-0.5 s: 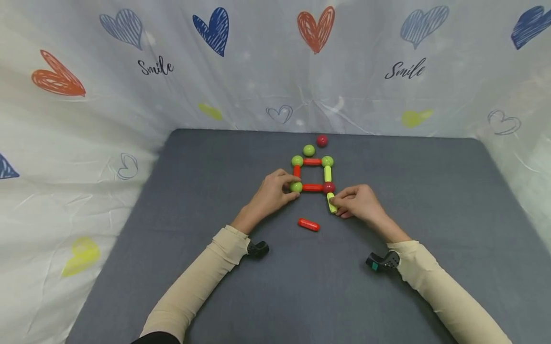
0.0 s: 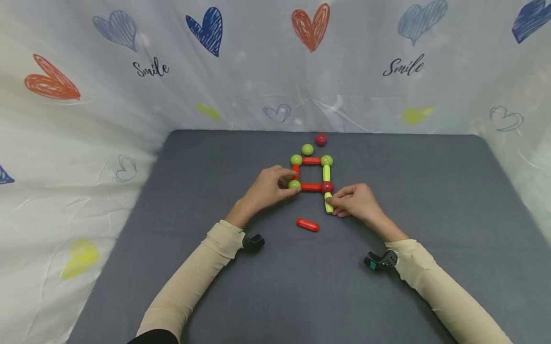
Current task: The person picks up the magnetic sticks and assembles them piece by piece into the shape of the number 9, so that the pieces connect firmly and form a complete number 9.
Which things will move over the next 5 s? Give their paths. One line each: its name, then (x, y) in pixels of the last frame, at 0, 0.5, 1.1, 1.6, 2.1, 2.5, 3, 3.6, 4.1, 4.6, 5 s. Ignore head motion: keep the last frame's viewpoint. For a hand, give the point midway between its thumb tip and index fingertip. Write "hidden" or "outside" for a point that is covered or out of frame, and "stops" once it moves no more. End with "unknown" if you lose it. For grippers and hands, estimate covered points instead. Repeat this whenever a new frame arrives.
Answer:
yellow-green magnetic stick: (329, 203) (329, 203) (329, 203) (328, 200) (326, 191) stops
green magnetic ball: (307, 149) (307, 149) (307, 144) (294, 170) (317, 203) (326, 206) stops
red magnetic stick: (307, 225) (307, 225) (307, 225) (307, 225) (307, 225) (307, 225) (307, 225) (307, 225) (308, 225) (307, 208) (308, 205)
left hand: (297, 182) (303, 145) (309, 143) (295, 171) (317, 203) (324, 200) (326, 207) (325, 205) (307, 226) (305, 211) (306, 208)
right hand: (327, 202) (328, 202) (329, 202) (326, 199) (325, 190) (325, 189) (327, 192) (325, 207) stops

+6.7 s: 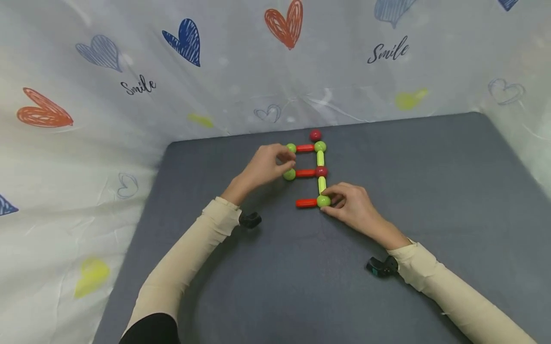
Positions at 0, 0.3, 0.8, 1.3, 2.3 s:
red magnetic ball: (316, 136) (316, 136) (316, 136) (316, 136) (271, 154)
left hand: (294, 162) (299, 133) (313, 132) (316, 135) (272, 156)

